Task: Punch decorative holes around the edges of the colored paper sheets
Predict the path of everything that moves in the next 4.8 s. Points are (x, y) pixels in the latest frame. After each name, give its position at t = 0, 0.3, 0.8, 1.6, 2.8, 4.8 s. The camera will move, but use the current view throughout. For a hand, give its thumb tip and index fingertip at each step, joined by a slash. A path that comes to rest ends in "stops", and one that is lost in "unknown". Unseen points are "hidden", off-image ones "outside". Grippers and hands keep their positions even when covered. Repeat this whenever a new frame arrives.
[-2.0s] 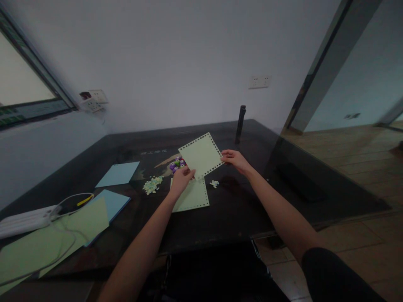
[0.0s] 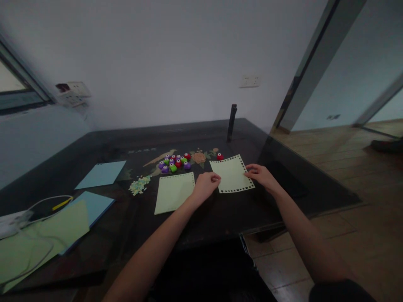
light green paper sheet with punched edges: (175, 192) (175, 192) (175, 192) (175, 192) (175, 192) (180, 166)
left hand: (218, 181)/(221, 180) (219, 185)/(222, 183) (221, 188)/(224, 184) (217, 180)/(222, 176) (167, 184)/(167, 175) (169, 174)/(169, 179)
right hand: (243, 173)/(244, 169) (246, 177)/(245, 170) (247, 178)/(245, 172) (246, 175)/(245, 172) (189, 179)/(189, 172) (191, 174)/(190, 170)

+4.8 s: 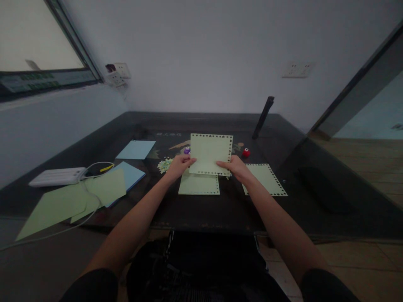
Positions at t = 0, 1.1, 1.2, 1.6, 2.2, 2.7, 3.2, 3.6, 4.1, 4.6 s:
light green paper sheet with punched edges: (210, 154) (243, 143) (243, 143) (243, 144) (242, 144) (243, 145) (248, 143) (250, 145) stops
small purple craft punch: (186, 151) (186, 151) (186, 151) (186, 149) (184, 149) (182, 143) (224, 161) stops
left hand: (195, 160)/(195, 165) (184, 148)/(187, 145) (185, 150)/(186, 145) (189, 151)/(188, 149) (188, 151)/(186, 150) (187, 144)/(185, 142) (222, 158)/(222, 157) (226, 162)/(223, 162) stops
right hand: (217, 164)/(215, 160) (243, 157)/(243, 153) (243, 157)/(243, 153) (242, 157)/(243, 153) (243, 157)/(243, 154) (243, 157)/(243, 154) (247, 156)/(248, 152) (249, 159)/(249, 155) stops

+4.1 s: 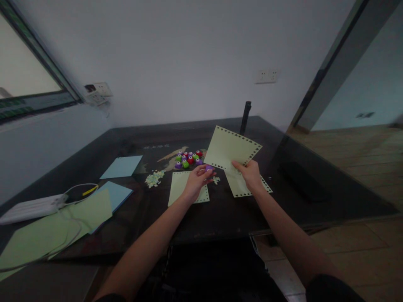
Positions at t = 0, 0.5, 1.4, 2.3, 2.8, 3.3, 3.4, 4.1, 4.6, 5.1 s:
light green paper sheet with punched edges: (231, 149) (230, 151) (226, 155) stops

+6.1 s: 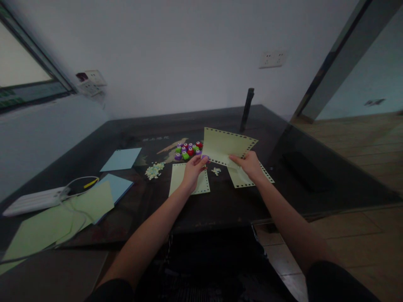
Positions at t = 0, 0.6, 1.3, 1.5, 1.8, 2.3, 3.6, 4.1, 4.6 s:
light green paper sheet with punched edges: (228, 148) (227, 148) (227, 148) (227, 148) (227, 148) (228, 148) (241, 160) (243, 157) (245, 156)
small purple craft punch: (205, 159) (205, 159) (205, 159) (205, 159) (205, 159) (205, 159) (216, 167) (216, 168) (213, 168)
left hand: (208, 158)/(207, 158) (208, 158)/(207, 158) (208, 158)/(207, 157) (208, 158)/(208, 158) (208, 158)/(208, 157) (208, 158)/(208, 157) (221, 167)/(221, 166) (223, 171)/(221, 164) (219, 172)/(216, 160)
right hand: (230, 157)/(230, 153) (230, 157)/(229, 152) (230, 157)/(229, 152) (230, 157)/(229, 152) (230, 157)/(229, 152) (230, 158)/(230, 152) (241, 170)/(242, 164) (243, 169)/(244, 164) (245, 169)/(247, 163)

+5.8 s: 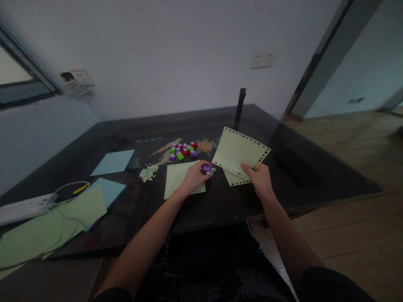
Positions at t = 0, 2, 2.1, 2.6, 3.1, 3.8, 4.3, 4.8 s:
light green paper sheet with punched edges: (240, 154) (257, 149) (250, 152) (241, 156) (241, 159) (241, 167) stops
small purple craft punch: (207, 169) (219, 145) stops
left hand: (210, 175)/(212, 167) (217, 142)/(217, 142) (218, 148)/(220, 150) (220, 163)/(219, 164) (225, 169)/(226, 170) (228, 175)/(231, 174) stops
right hand: (242, 165)/(242, 161) (256, 160)/(255, 158) (252, 162)/(250, 160) (249, 163)/(249, 160) (257, 160)/(260, 153) (259, 165)/(254, 162) stops

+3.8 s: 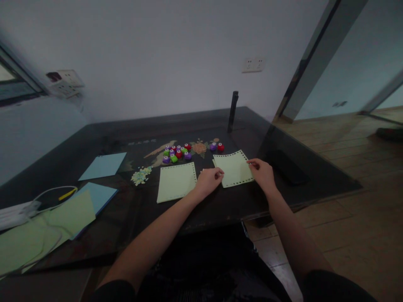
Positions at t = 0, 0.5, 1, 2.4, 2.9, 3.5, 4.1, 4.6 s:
left hand: (221, 176)/(224, 175) (221, 177)/(224, 175) (221, 178)/(223, 176) (222, 178)/(224, 176) (214, 169)/(218, 167) (162, 167)/(166, 165) (169, 174)/(169, 165) (171, 176)/(170, 166)
right hand: (251, 166)/(247, 163) (250, 168)/(246, 165) (250, 168)/(246, 166) (251, 168)/(247, 166) (246, 164)/(242, 162) (193, 157)/(189, 157) (189, 171)/(188, 163) (188, 172)/(189, 163)

